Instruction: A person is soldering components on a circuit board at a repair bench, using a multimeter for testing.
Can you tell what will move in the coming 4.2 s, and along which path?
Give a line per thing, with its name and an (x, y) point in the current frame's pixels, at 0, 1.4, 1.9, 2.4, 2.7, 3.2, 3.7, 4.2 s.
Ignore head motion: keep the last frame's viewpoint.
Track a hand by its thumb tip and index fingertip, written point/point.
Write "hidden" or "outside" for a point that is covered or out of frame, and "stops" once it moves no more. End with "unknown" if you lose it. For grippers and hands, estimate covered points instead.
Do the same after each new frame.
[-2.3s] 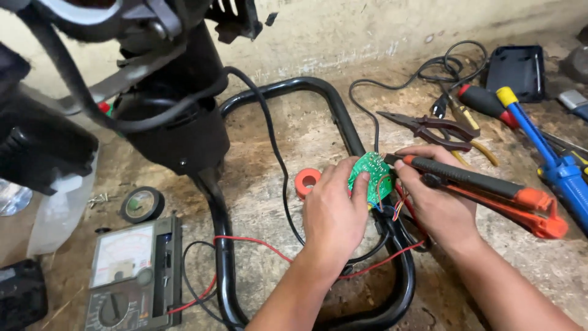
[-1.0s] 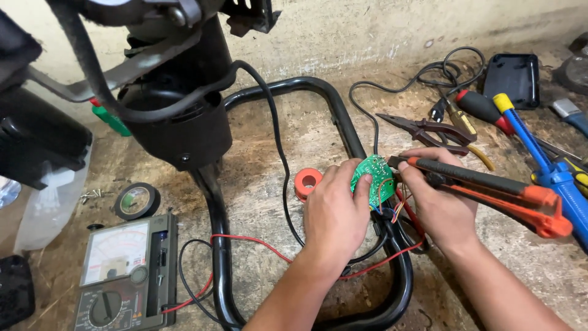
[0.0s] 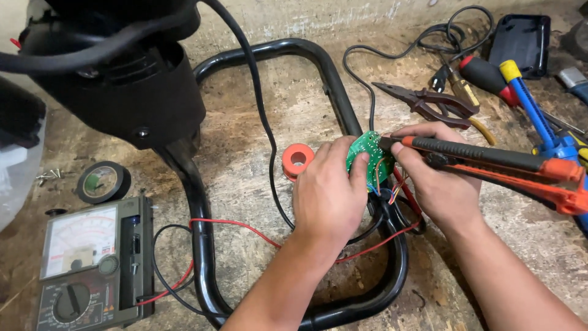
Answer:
orange and black utility knife: (487, 166) (482, 185) (484, 175) (480, 178) (476, 180) (479, 178) (475, 176) (480, 174)
left hand: (363, 156)/(355, 141) (352, 134)/(347, 127) (355, 137)/(359, 134) (354, 138)/(360, 137) stops

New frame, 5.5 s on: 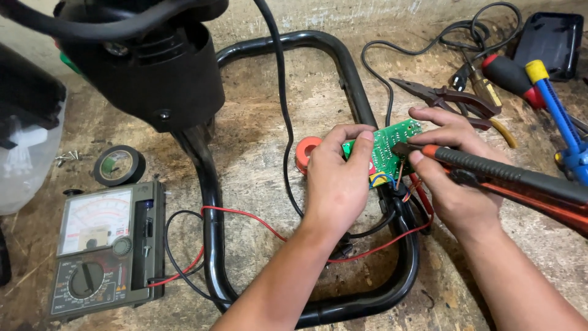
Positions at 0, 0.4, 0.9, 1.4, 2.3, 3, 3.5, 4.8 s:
green and tan circuit board: (384, 152) (384, 151) (383, 150) (382, 150) (393, 148) (395, 234) (394, 221) (398, 212)
orange and black utility knife: (503, 179) (497, 183) (498, 180) (501, 179) (554, 185) (512, 119) (488, 118) (496, 138)
left hand: (366, 135)/(373, 132) (365, 135)/(372, 132) (366, 134)/(373, 132) (364, 135)/(374, 130) (380, 149)/(372, 121) (346, 117)/(394, 143) (401, 148)/(389, 133) (399, 155)/(390, 160)
right hand: (413, 150)/(415, 143) (403, 156)/(402, 146) (406, 152)/(405, 144) (409, 147)/(408, 142) (466, 128)/(469, 118) (457, 121)/(487, 90) (444, 121)/(457, 98) (429, 112)/(429, 118)

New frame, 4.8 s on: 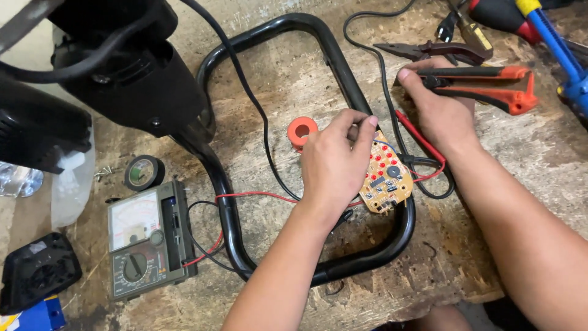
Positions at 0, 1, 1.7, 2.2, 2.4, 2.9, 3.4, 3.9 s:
orange and black utility knife: (473, 85) (449, 91) stops
left hand: (372, 120)/(369, 126) (355, 123)/(352, 140) stops
right hand: (403, 72)/(406, 77) (371, 102)/(375, 92) (373, 104)/(374, 94) (374, 105)/(374, 96) (373, 104)/(373, 95) (375, 106)/(376, 99) (376, 102)/(374, 93) (371, 105)/(373, 93)

